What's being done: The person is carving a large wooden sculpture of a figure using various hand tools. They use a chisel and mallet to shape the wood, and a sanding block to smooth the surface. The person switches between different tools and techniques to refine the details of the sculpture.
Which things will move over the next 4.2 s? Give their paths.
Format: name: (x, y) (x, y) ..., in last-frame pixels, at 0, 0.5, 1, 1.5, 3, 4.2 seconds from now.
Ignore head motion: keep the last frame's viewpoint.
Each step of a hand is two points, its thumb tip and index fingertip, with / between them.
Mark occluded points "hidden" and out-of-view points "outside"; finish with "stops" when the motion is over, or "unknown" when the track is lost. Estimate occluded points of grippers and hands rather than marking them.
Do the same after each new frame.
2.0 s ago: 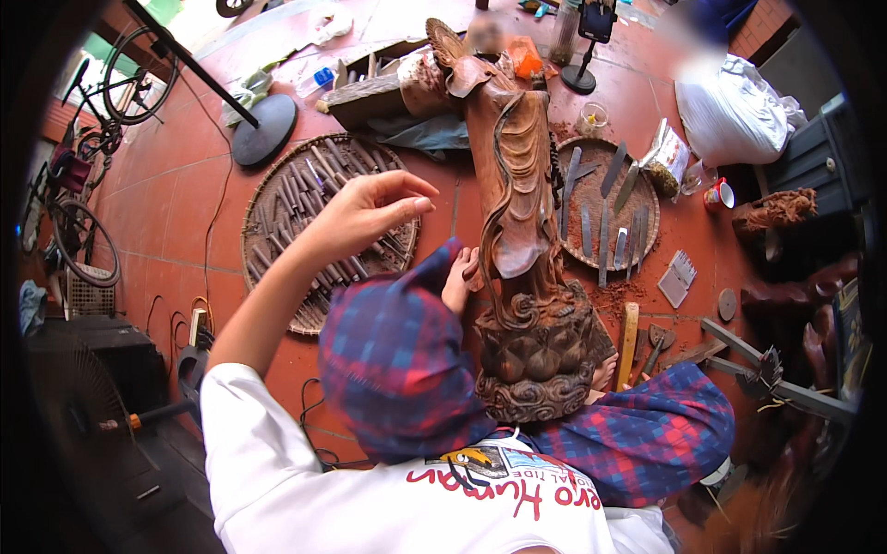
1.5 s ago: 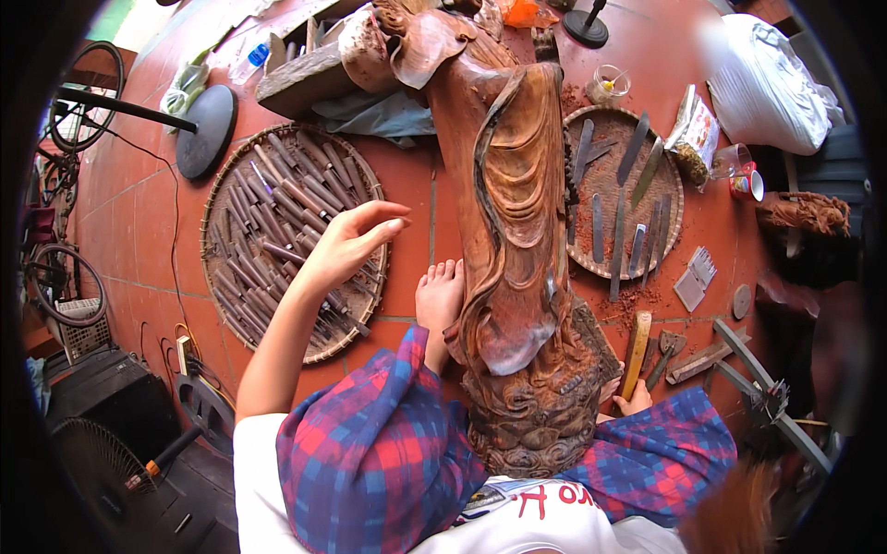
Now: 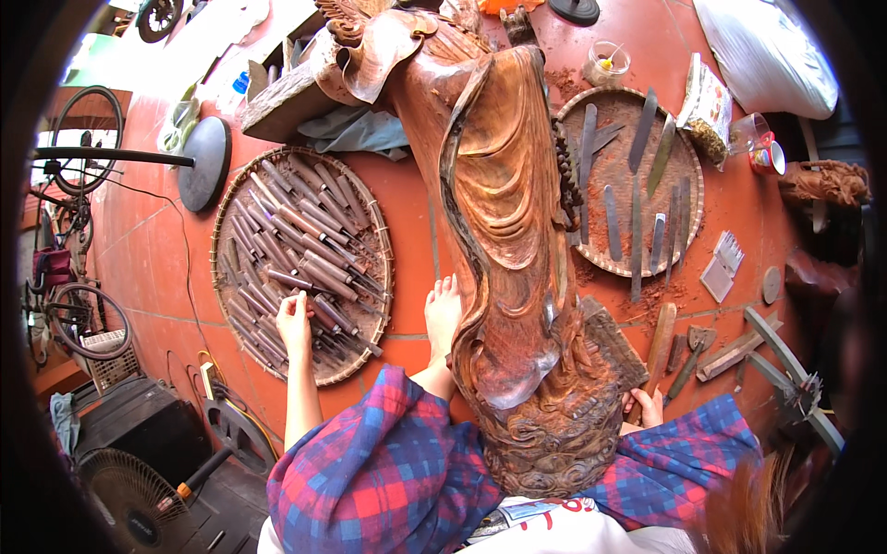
wooden mallet: (658, 352) (661, 339) (668, 332) (668, 332) (820, 326) (778, 330)
wooden-handled chisel: hidden hidden hidden hidden (694, 391) (641, 248)
left hand: (302, 292)/(306, 297) (289, 306)/(289, 310) (263, 342)/(264, 344) (274, 337)/(274, 338) (653, 401)/(675, 341) (724, 237)/(714, 226)
right hand: (637, 389)/(634, 391) (643, 384)/(642, 380) (648, 373)/(648, 370) (648, 371)/(648, 368) (722, 358)/(750, 310) (706, 367)/(727, 331)

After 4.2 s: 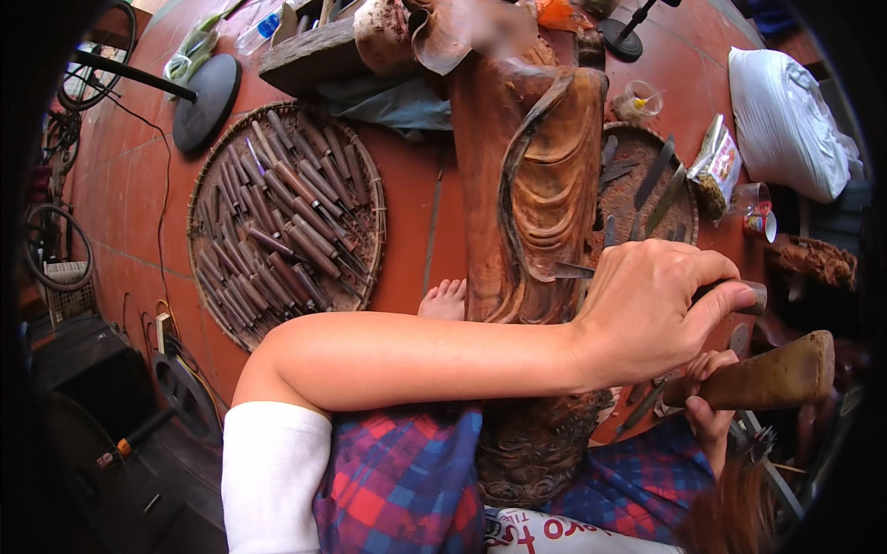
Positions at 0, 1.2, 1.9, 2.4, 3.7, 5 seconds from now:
wooden mallet: (759, 378) (738, 372) (759, 384) (745, 363) (739, 407) (729, 418)
wooden-handled chisel: (665, 285) (672, 320) (660, 325) (666, 298) (660, 332) (658, 335)
left hand: (740, 291)/(730, 280) (715, 339)/(707, 325) (722, 365)/(706, 346) (733, 311)/(721, 299) (711, 361)/(684, 344) (704, 363)/(681, 343)
right hand: (685, 402)/(707, 373) (675, 372)/(692, 355) (677, 373)/(700, 352) (678, 371)/(705, 356) (679, 373)/(707, 350) (673, 374)/(698, 359)

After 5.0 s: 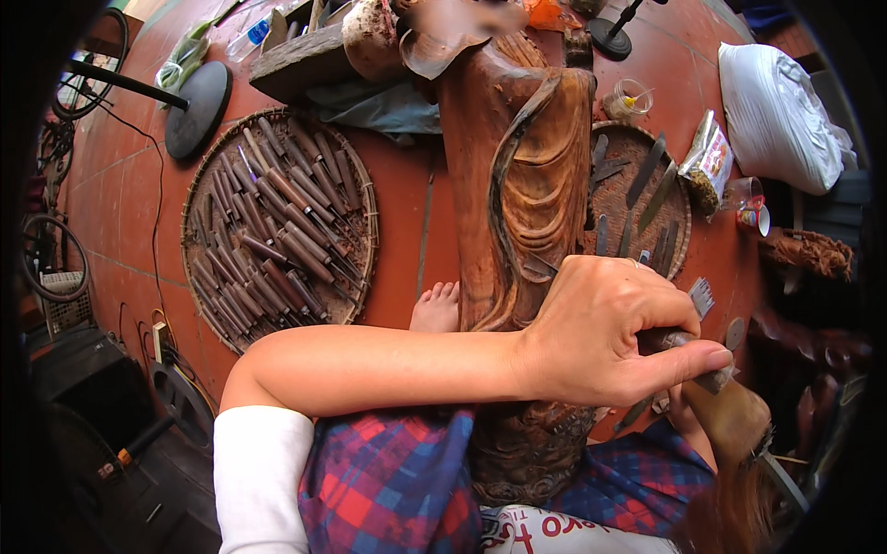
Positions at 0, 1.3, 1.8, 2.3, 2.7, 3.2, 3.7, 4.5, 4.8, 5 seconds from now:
wooden mallet: (728, 414) (698, 385) (692, 376) (687, 363) (668, 374) (654, 392) (659, 382) (724, 364) (744, 361) (756, 355)
wooden-handled chisel: (651, 332) (528, 493) (503, 411) (474, 424) (472, 380) (476, 375) (491, 392) (664, 244) stops
left hand: (699, 360)/(675, 340) (542, 526)/(590, 469) outside (478, 501)/(542, 420) (505, 427)/(547, 375) (510, 424)/(554, 372) (555, 465)/(567, 425) (702, 273)/(737, 234) (708, 259)/(728, 220) (708, 263)/(725, 226)
right hand: (670, 372)/(695, 356) (643, 380)/(666, 360) (638, 377)/(660, 356) (638, 369)/(659, 351) (629, 371)/(648, 352) (619, 379)/(640, 361) (617, 377)/(640, 356) (655, 383)/(682, 340) (670, 392)/(698, 344) (678, 396)/(704, 346)

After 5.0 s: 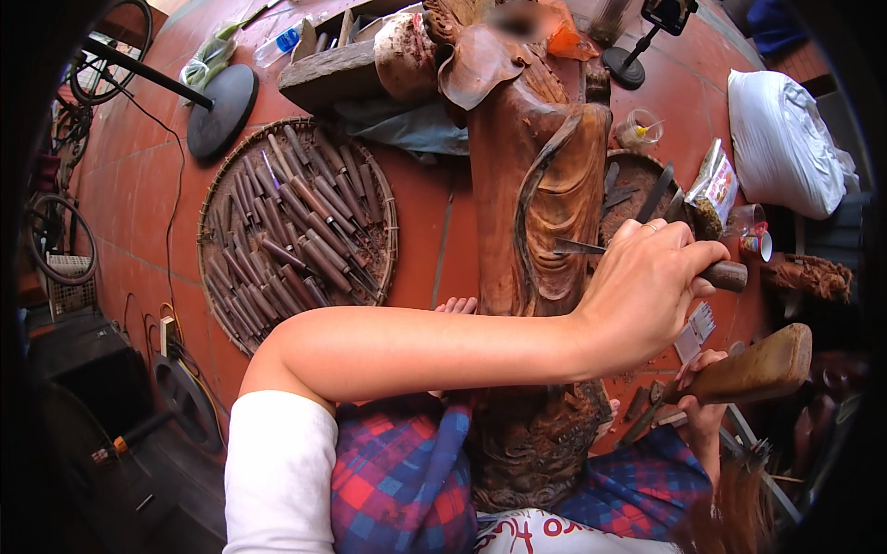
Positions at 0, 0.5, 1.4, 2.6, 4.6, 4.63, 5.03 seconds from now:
wooden mallet: (748, 371) (741, 355) (722, 394) (636, 399) (613, 443) stops
wooden-handled chisel: (663, 265) (664, 281) (606, 373) (245, 307) hidden hidden hidden
left hand: (703, 286)/(720, 253) (692, 311)/(719, 278) (616, 444)/(654, 429) (254, 288)/(239, 290) (498, 351)/(476, 274) (493, 352)/(474, 275) (508, 362)/(475, 240)
right hand: (674, 410)/(700, 364) (672, 371)/(696, 357) (655, 394)/(680, 378) (609, 420)/(613, 418) (589, 419)/(589, 399) (590, 418)/(588, 399) (660, 338)/(659, 332)

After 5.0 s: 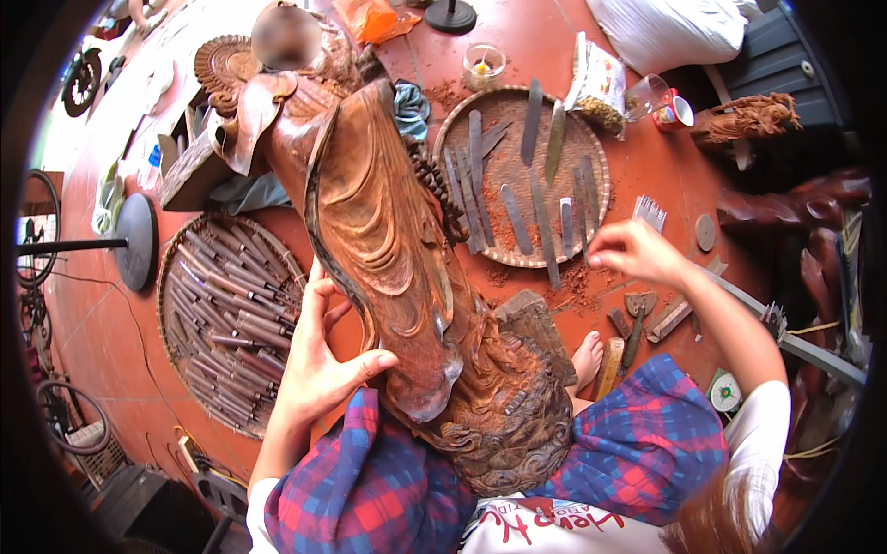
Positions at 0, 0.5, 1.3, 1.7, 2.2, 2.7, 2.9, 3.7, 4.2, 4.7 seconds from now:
flat steel scraper blade: (516, 219) (516, 219) (580, 289) (538, 304) (500, 258) (496, 265) (496, 269) (497, 262) (512, 246) (509, 243)
left hand: (398, 366)/(336, 265) (361, 369)/(344, 282) (417, 332)/(419, 317) (418, 323)/(416, 313) stops
right hand: (594, 260)/(592, 254) (565, 226)/(572, 222) (549, 277)/(559, 264) (449, 307)/(461, 293) (424, 264)/(437, 261) (418, 268)/(427, 270) (415, 269)/(424, 271) (413, 264)/(420, 260) (427, 255)/(431, 248) (426, 258)/(433, 258)

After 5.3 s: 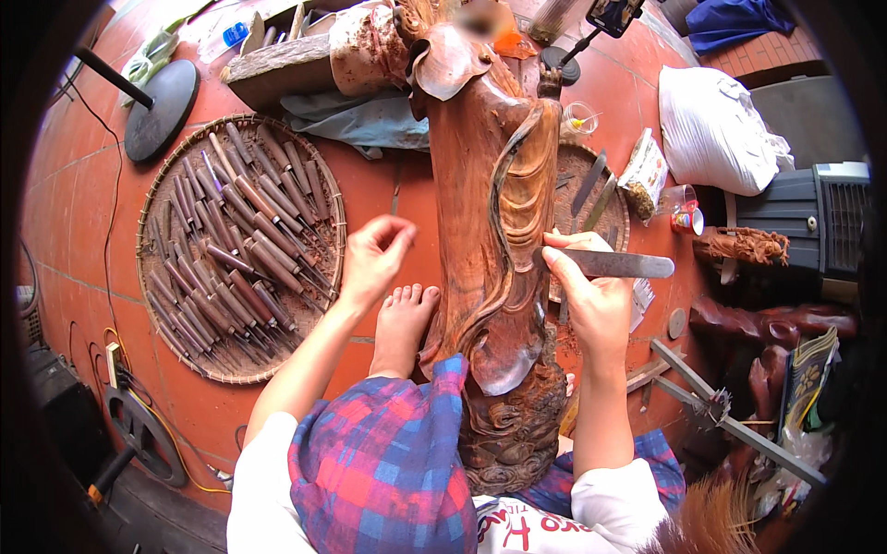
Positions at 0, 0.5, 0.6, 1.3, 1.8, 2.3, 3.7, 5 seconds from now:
flat steel scraper blade: (607, 263) (600, 261) (606, 260) (587, 269) (589, 270) (646, 282) (457, 238) (446, 245)
left hand: (415, 239)/(414, 235) (489, 329)/(481, 200) (492, 329)/(484, 201) unknown
right hand: (545, 252)/(550, 250) (540, 257)/(548, 249) (545, 251)/(553, 248) (529, 260)/(537, 253) (531, 258)/(533, 252) (600, 265)/(626, 242) (379, 158)/(378, 193) (381, 177)/(390, 205)

